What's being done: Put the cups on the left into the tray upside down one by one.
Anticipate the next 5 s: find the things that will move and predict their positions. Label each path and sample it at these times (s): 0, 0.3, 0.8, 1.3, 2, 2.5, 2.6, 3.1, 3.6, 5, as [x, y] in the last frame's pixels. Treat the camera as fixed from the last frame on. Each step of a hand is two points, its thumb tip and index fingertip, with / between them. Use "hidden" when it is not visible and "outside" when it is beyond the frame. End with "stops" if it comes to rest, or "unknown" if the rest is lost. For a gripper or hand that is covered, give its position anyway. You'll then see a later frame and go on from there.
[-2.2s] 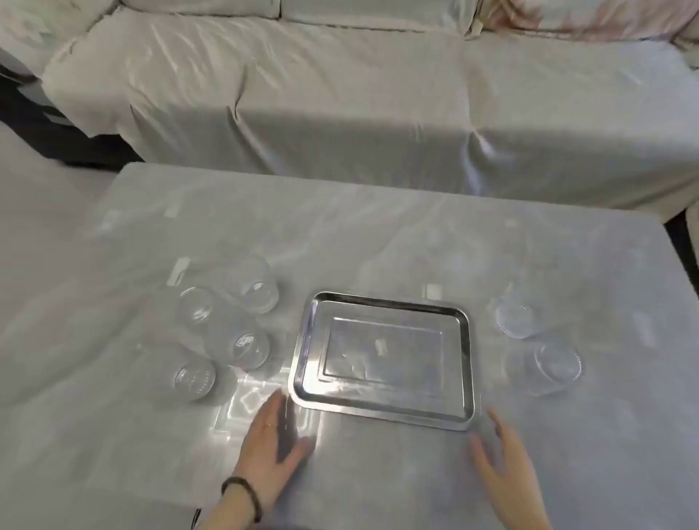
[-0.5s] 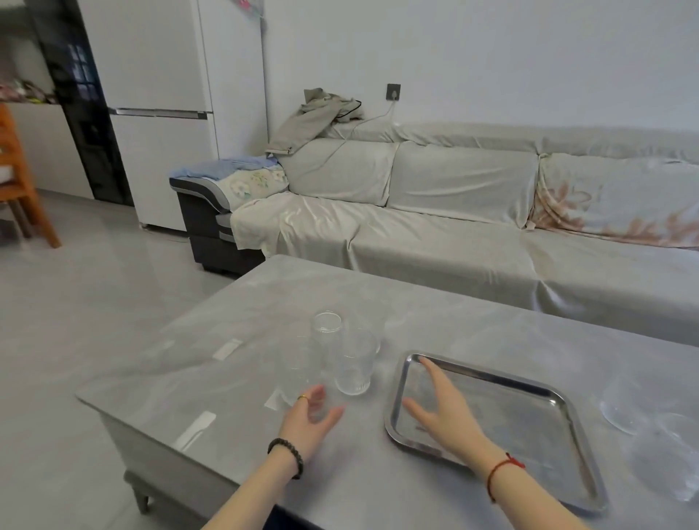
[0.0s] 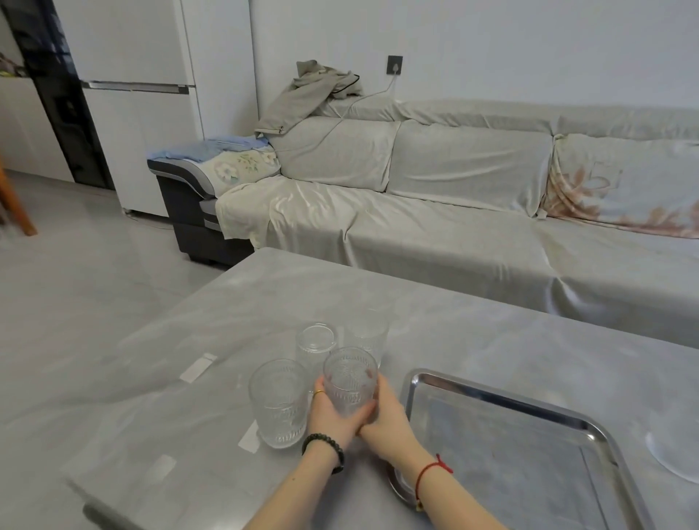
clear ribbed glass cup: [351, 380] [361, 375] [471, 373] [452, 389] [446, 390] stops
clear ribbed glass cup: [280, 404] [280, 404] [280, 404] [280, 404] [280, 404] [280, 404] [280, 404] [350, 421] [501, 439] [509, 413]
left hand: [378, 400]/[333, 371] [391, 386]/[349, 369] [440, 368]/[452, 420] [442, 408]/[428, 364] [424, 436]/[405, 386] [315, 411]/[262, 362] [311, 404]/[241, 351] [338, 397]/[326, 385] [483, 454]/[451, 426] [500, 456]/[471, 402]
right hand: [347, 421]/[358, 370] [352, 412]/[374, 361] [453, 384]/[485, 342] [431, 391]/[464, 345] [436, 421]/[460, 386] [363, 437]/[370, 399] [341, 442]/[354, 397] [325, 454]/[363, 401] [489, 463]/[527, 405] [499, 440]/[526, 409]

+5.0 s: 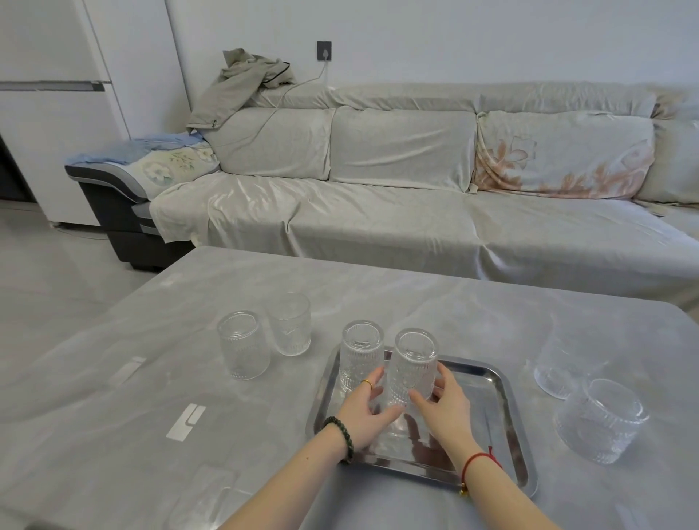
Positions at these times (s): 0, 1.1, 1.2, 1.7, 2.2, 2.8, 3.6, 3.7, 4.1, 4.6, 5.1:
clear ribbed glass cup: [244, 344] [255, 354] [284, 365] [424, 406] [476, 379] [468, 375] stops
clear ribbed glass cup: [289, 325] [289, 325] [289, 325] [289, 325] [289, 325] [289, 325] [284, 334] [292, 352] [358, 409] [365, 407] [355, 405]
left hand: [403, 403]/[383, 362] [279, 352]/[249, 329] [309, 364]/[282, 339] [420, 427]/[394, 369] [348, 460]/[310, 386] [328, 405]/[291, 364] [300, 335]/[271, 330] [296, 346]/[292, 340] [345, 394]/[374, 438] [362, 436]/[349, 376] [361, 424]/[351, 380]
right hand: [408, 391]/[432, 361] [358, 435]/[355, 412] [352, 441]/[362, 403] [396, 436]/[428, 380] [449, 393]/[488, 360] [455, 403]/[498, 374] [384, 439]/[387, 405] [361, 436]/[378, 392] [343, 436]/[377, 383] [346, 409]/[366, 354] [345, 420]/[373, 380]

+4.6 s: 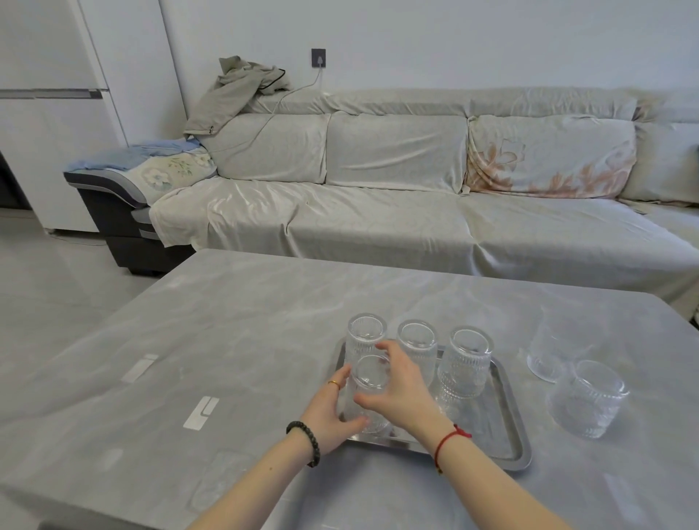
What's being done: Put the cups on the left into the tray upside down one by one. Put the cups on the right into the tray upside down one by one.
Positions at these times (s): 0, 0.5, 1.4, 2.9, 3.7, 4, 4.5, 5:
clear ribbed glass cup: [589, 399] [589, 399] [589, 399] [429, 401] [413, 397] stops
clear ribbed glass cup: [557, 348] [557, 348] [557, 348] [557, 348] [557, 348] [563, 351] [552, 354] [544, 378]
left hand: [369, 419]/[355, 365] [368, 408]/[358, 368] [351, 413]/[330, 374] [368, 440]/[327, 378] stops
right hand: [355, 394]/[371, 343] [354, 404]/[378, 368] [500, 387]/[522, 365] [405, 407]/[439, 364] [502, 385]/[519, 360] [541, 361]/[593, 344] [527, 357]/[563, 348] [532, 396]/[548, 354]

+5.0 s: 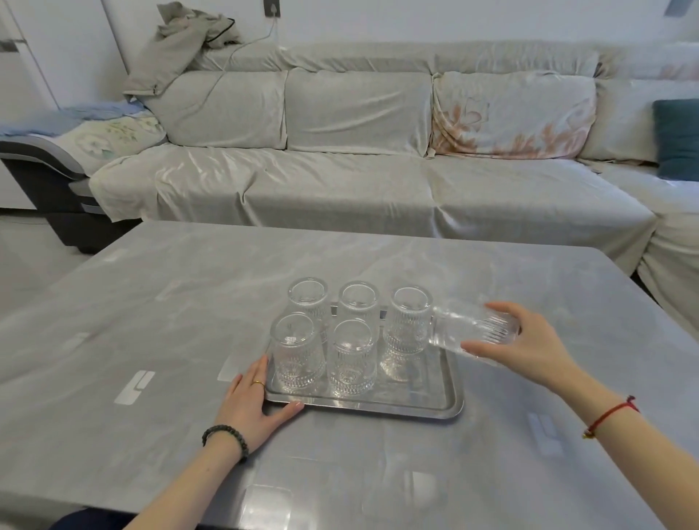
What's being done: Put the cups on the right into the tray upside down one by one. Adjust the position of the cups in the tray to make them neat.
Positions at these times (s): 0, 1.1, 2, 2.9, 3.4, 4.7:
clear ribbed glass cup: [474, 329] [412, 364] [404, 361] stops
left hand: [303, 398]/[265, 346] [303, 399]/[266, 345] [289, 285]/[281, 281] [297, 299]/[298, 292] [293, 300]/[290, 291] [294, 377]/[259, 334]
right hand: [461, 347]/[481, 306] [392, 386]/[435, 340] [446, 296]/[434, 301] [365, 299]/[363, 286] [388, 291]/[395, 267] [407, 378]/[448, 340]

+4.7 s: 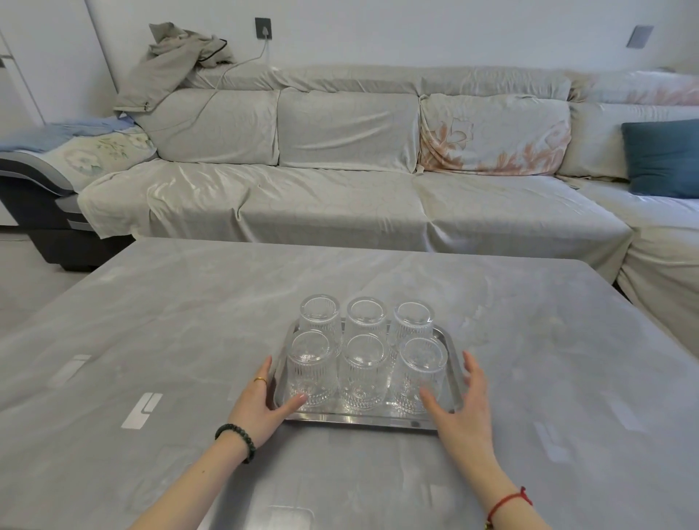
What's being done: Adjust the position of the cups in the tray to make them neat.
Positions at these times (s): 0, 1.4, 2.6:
left hand: [307, 394]/[268, 352] [315, 414]/[275, 357] [315, 422]/[290, 364]
right hand: [419, 392]/[456, 352] [438, 303]/[437, 299] [434, 425]/[465, 377]

